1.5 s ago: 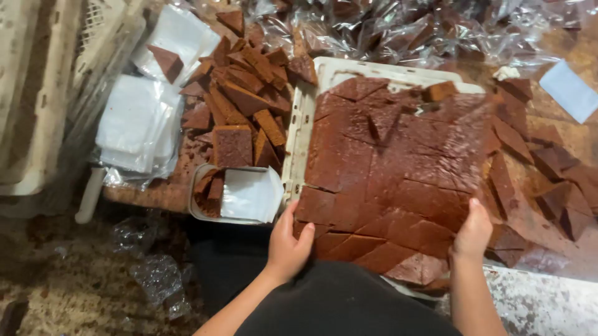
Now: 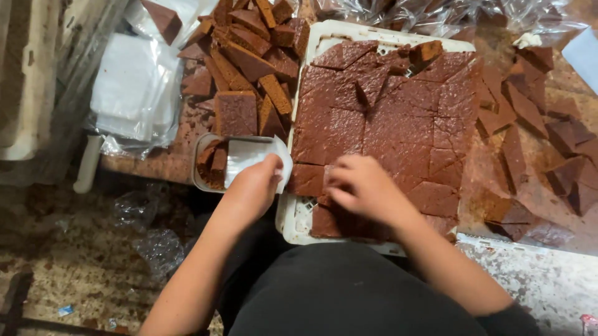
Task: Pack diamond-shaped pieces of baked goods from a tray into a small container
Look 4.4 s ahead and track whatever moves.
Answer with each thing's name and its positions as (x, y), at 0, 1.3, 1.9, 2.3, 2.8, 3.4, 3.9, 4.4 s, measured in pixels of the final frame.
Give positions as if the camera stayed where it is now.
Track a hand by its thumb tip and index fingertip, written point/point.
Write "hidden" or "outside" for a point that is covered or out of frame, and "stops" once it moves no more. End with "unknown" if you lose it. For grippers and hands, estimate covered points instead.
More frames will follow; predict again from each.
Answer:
brown cake wedge: (329, 182) (379, 96) hidden hidden hidden hidden hidden hidden
brown cake wedge: hidden (346, 175) (316, 179) hidden hidden hidden hidden hidden
brown cake wedge: hidden (338, 204) (338, 204) (338, 204) (313, 180) hidden hidden hidden
brown cake wedge: hidden hidden hidden (313, 146) (313, 146) (301, 142) (314, 172) hidden
clear plastic wrapper: (266, 161) (375, 108) hidden hidden hidden hidden hidden hidden
left hand: (280, 179)/(278, 169) (281, 179)/(283, 160) (300, 181)/(315, 148) (273, 187)/(275, 183) (299, 191)/(309, 159) (280, 185)/(273, 181) (302, 183)/(314, 150) (284, 188)/(276, 184)
right hand: (332, 193)/(327, 180) (394, 148)/(395, 111) (316, 191)/(308, 169) (402, 149)/(399, 139) (334, 204)/(324, 189) (291, 176)/(289, 153) (327, 197)/(316, 173) (341, 153)/(366, 99)

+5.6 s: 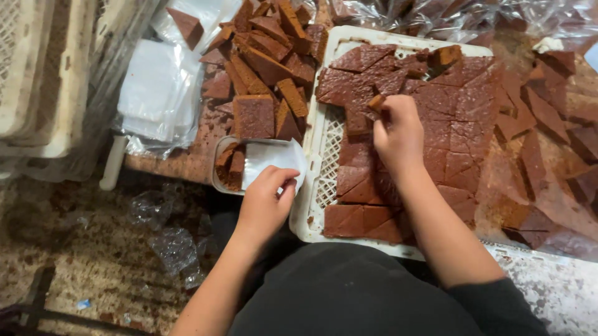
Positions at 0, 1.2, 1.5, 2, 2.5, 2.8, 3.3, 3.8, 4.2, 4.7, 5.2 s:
brown cake wedge: (358, 122) (358, 122) (342, 135) (311, 159) hidden hidden hidden hidden hidden hidden hidden
brown cake wedge: (387, 95) (387, 95) (387, 95) (387, 95) (387, 95) (380, 104) (340, 151) hidden hidden hidden hidden
brown cake wedge: hidden hidden hidden hidden (341, 222) (341, 222) (347, 222) (352, 221) (359, 185) (346, 144) hidden
clear plastic wrapper: (278, 162) (351, 117) (370, 105) hidden hidden hidden hidden hidden hidden hidden hidden
clear plastic wrapper: hidden hidden hidden hidden (275, 168) (276, 165) (345, 162) hidden hidden hidden hidden
left hand: (293, 183)/(298, 174) (346, 212)/(375, 191) (300, 186)/(311, 168) (287, 180)/(294, 163) (280, 199)/(295, 179) (295, 187)/(299, 181) (345, 215)/(368, 197) (293, 179)/(295, 178) (286, 187)/(291, 181) (273, 192)/(276, 186) (277, 191)/(281, 186)
right hand: (379, 121)/(381, 108) (338, 207)/(325, 193) (350, 151)/(341, 140) (328, 175)/(317, 155) (393, 75)/(421, 29) (378, 128)/(387, 111) (361, 178)/(356, 145) (348, 238)/(338, 200) (365, 195)/(358, 167) (342, 173)/(325, 124) (354, 149)/(357, 135)

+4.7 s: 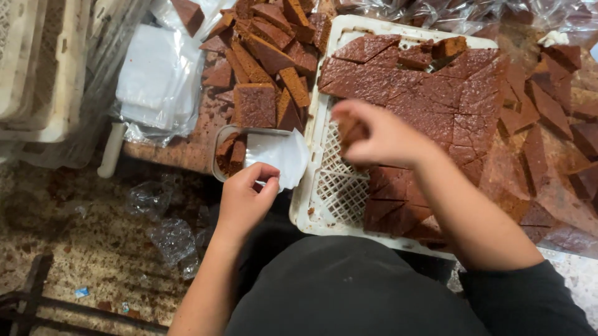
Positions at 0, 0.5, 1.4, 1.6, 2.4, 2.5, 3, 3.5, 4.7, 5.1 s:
large brown cake piece: hidden hidden (447, 175) (461, 165) (310, 56) (271, 66) stops
brown cake wedge: hidden hidden hidden hidden (415, 171) (415, 167) (369, 171) hidden hidden hidden
brown cake wedge: hidden hidden (381, 147) (381, 147) (381, 147) (381, 147) (373, 151) (363, 154) hidden hidden
brown cake wedge: hidden hidden hidden hidden hidden hidden hidden (352, 183) (355, 174) (408, 39)
clear plastic wrapper: (279, 156) (279, 156) (282, 153) (282, 150) (283, 154) (282, 154) (368, 167) hidden hidden hidden
left hand: (275, 181)/(279, 175) (279, 180)/(284, 175) (284, 177)/(291, 175) (285, 175)/(293, 173) (279, 171)/(292, 145) (281, 175)/(294, 146) (354, 214)/(382, 207) (288, 170)/(291, 162) (335, 190)/(355, 161) (295, 177)/(295, 175)
right hand: (346, 162)/(330, 112) (358, 138)/(361, 125) (471, 158)/(466, 145) (472, 154)/(479, 145) (414, 160)/(412, 117) (409, 180)/(420, 153) (379, 185)/(370, 162) (364, 159)/(369, 144) (347, 184)/(346, 168) (394, 210)/(378, 177)

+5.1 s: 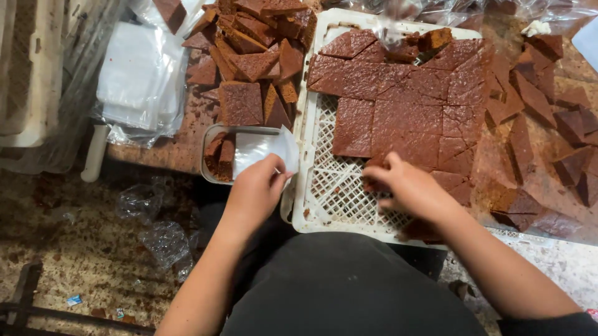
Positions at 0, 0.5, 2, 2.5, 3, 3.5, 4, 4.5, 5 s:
brown cake wedge: (376, 175) (398, 133) hidden hidden hidden hidden hidden hidden hidden
brown cake wedge: hidden hidden (359, 143) (381, 127) (349, 166) hidden hidden hidden hidden
brown cake wedge: hidden hidden hidden (360, 142) (360, 142) (342, 138) (380, 153) hidden hidden
brown cake wedge: hidden hidden hidden (358, 110) (358, 110) (358, 110) (358, 110) (346, 117) (371, 144)
clear plastic wrapper: hidden hidden hidden (268, 150) (350, 163) hidden hidden hidden hidden
clear plastic wrapper: hidden hidden hidden hidden hidden (269, 153) (369, 151) hidden hidden
left hand: (284, 175)/(283, 173) (291, 175)/(306, 153) (287, 179)/(286, 161) (284, 170)/(288, 160) (319, 187)/(338, 174) (281, 174)/(284, 166) (334, 184)/(348, 173) (287, 174)/(289, 167) (304, 180)/(325, 169)
right hand: (384, 205)/(367, 173) (413, 141)/(417, 128) (391, 123)/(372, 96) (391, 143)/(395, 131) (358, 165)/(346, 158) (342, 161)/(342, 127) (366, 143)/(366, 118) (343, 140)/(350, 127) (385, 162)/(385, 143)

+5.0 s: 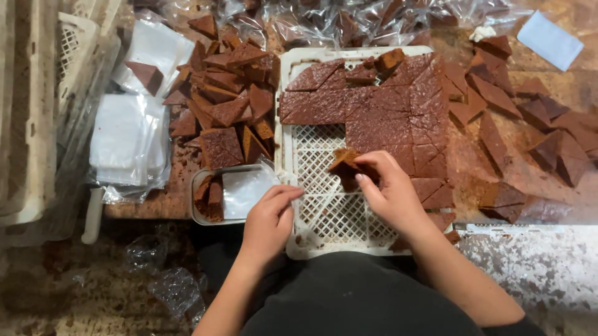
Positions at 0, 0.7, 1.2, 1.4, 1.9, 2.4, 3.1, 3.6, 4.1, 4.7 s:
brown cake wedge: (349, 182) (349, 182) (304, 180) (302, 202) hidden hidden hidden hidden hidden hidden
brown cake wedge: hidden hidden (360, 161) (360, 161) (356, 158) (351, 164) (297, 186) hidden hidden hidden
brown cake wedge: hidden hidden hidden hidden hidden (322, 183) (322, 183) (324, 174) (263, 173) hidden
brown cake wedge: hidden hidden hidden hidden hidden hidden (350, 135) (350, 135) (350, 135) (362, 140)
clear plastic wrapper: hidden hidden hidden hidden (254, 184) (272, 180) (301, 183) hidden hidden hidden
left hand: (288, 208)/(305, 194) (276, 207)/(278, 194) (261, 202)/(272, 182) (289, 205)/(297, 174) (277, 202)/(267, 202) (284, 205)/(296, 181) (321, 214)/(341, 190) (276, 200)/(268, 202) (307, 199)/(317, 183) (263, 202)/(266, 198)
right hand: (360, 178)/(356, 160) (394, 136)/(377, 105) (312, 189)/(307, 170) (305, 212)/(292, 191) (356, 199)/(346, 163) (354, 176)/(353, 157) (325, 214)/(312, 206) (327, 197)/(327, 167) (309, 201)/(303, 195) (359, 158)/(357, 142)

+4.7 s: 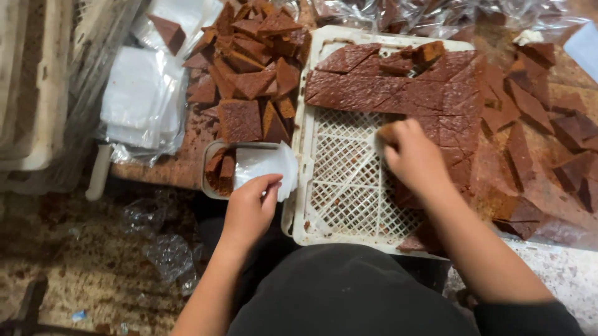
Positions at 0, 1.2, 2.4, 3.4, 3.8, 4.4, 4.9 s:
brown cake wedge: hidden (346, 173) (438, 131) hidden hidden hidden hidden
brown cake wedge: hidden hidden hidden (389, 194) (389, 194) (345, 192) hidden
clear plastic wrapper: hidden (271, 168) (443, 113) hidden hidden hidden hidden
left hand: (278, 184)/(282, 181) (278, 195)/(287, 186) (291, 177)/(306, 163) (333, 192)/(348, 159) (284, 190)/(285, 180) (328, 203)/(344, 167) (278, 196)/(284, 188)
right hand: (382, 152)/(382, 136) (456, 133)/(443, 115) (457, 183)/(441, 131) (356, 214)/(337, 180) (488, 160)/(529, 128) (365, 218)/(349, 197) (431, 181)/(410, 176)

